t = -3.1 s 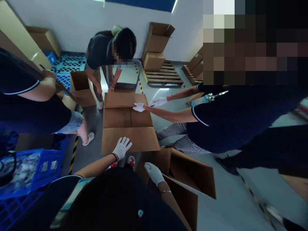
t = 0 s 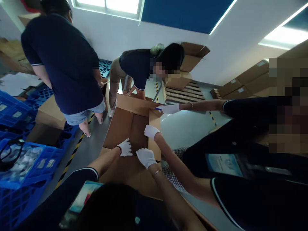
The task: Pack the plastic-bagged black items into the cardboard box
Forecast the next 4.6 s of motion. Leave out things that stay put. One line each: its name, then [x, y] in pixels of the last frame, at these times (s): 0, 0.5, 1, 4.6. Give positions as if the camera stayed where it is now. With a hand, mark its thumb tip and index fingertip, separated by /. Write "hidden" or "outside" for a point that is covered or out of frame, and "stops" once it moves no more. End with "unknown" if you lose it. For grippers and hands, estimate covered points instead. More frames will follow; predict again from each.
open cardboard box with bagged black items: [132, 133] [136, 141] [132, 139] [102, 202]
left hand: [132, 155]/[129, 152] [119, 154]/[115, 153] [93, 143]/[93, 137] unknown

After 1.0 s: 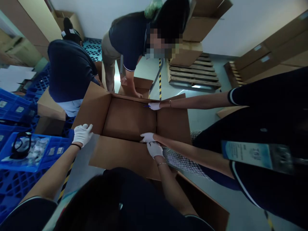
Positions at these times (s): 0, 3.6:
open cardboard box with bagged black items: [131, 125] [108, 180]
right hand: [148, 143]/[149, 145] [155, 183]/[153, 180]

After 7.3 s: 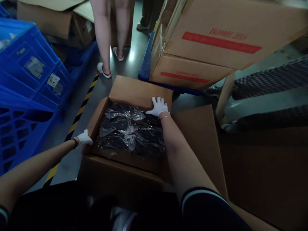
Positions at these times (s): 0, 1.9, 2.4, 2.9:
open cardboard box with bagged black items: [132, 135] [132, 133] [131, 139] [131, 145]
right hand: [147, 111]/[153, 98] [166, 144]/[172, 135] unknown

